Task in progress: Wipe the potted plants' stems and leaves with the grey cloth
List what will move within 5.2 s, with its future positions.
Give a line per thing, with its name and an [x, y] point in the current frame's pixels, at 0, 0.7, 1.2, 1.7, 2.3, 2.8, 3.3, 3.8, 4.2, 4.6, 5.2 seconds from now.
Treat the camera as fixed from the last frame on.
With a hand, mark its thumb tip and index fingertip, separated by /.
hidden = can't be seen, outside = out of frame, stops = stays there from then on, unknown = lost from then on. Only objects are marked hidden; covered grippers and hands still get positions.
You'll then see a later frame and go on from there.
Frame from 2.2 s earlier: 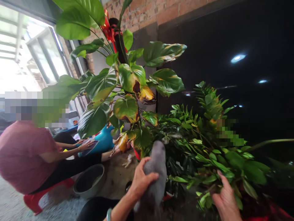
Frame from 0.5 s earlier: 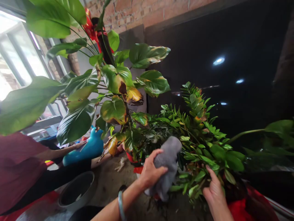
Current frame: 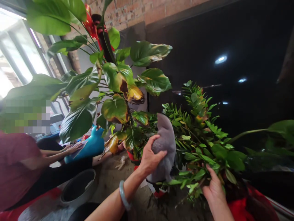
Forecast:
grey cloth: [163, 150] [171, 176] [171, 165] [168, 156] [168, 170] [153, 163] [128, 162] [126, 169] [134, 184] [143, 184] [148, 184]
left hand: [165, 155]/[161, 140] [166, 182]/[170, 164] [167, 175]/[169, 157] [166, 167]/[166, 150] [161, 181]/[164, 162] [149, 175]/[151, 158] [129, 162]/[124, 152] [126, 164]/[122, 151] [134, 176]/[133, 162] [145, 179]/[143, 165] [147, 187]/[145, 170]

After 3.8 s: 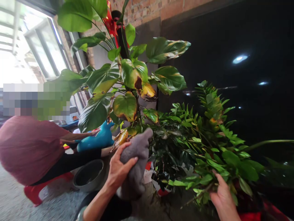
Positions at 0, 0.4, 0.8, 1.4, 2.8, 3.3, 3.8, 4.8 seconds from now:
grey cloth: [136, 163] [143, 179] [151, 179] [156, 180] [174, 163] [187, 170] [185, 184] [173, 171]
left hand: [136, 158]/[132, 146] [143, 170]/[142, 157] [153, 175]/[150, 161] [155, 183]/[153, 167] [169, 168]/[170, 151] [174, 174]/[180, 157] [171, 188]/[180, 173] [167, 179]/[171, 162]
right hand: [210, 171]/[212, 170] [212, 172]/[214, 171] [211, 171]/[213, 171] [211, 171]/[212, 170] [209, 179]/[209, 177] [207, 178]/[204, 175] [209, 179]/[207, 177] [207, 174]/[207, 173]

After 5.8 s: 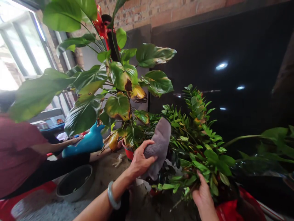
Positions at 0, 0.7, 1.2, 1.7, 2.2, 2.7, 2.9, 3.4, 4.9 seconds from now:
grey cloth: [158, 147] [140, 182] [138, 160] [134, 161] [132, 171] [154, 161] [163, 158] [166, 152] [169, 179]
left hand: [154, 160]/[155, 147] [142, 175]/[136, 168] [141, 158]/[137, 147] [135, 153]/[130, 144] [134, 162]/[128, 152] unknown

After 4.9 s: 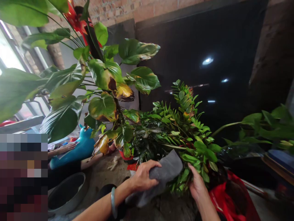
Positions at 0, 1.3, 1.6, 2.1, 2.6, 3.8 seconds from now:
grey cloth: [162, 175] [159, 175] [158, 158] [153, 150] [161, 147] [166, 144]
left hand: [155, 179]/[162, 166] [152, 184]/[158, 167] [154, 167]/[156, 152] [152, 158]/[152, 144] [162, 149]/[160, 136] [164, 152]/[164, 138]

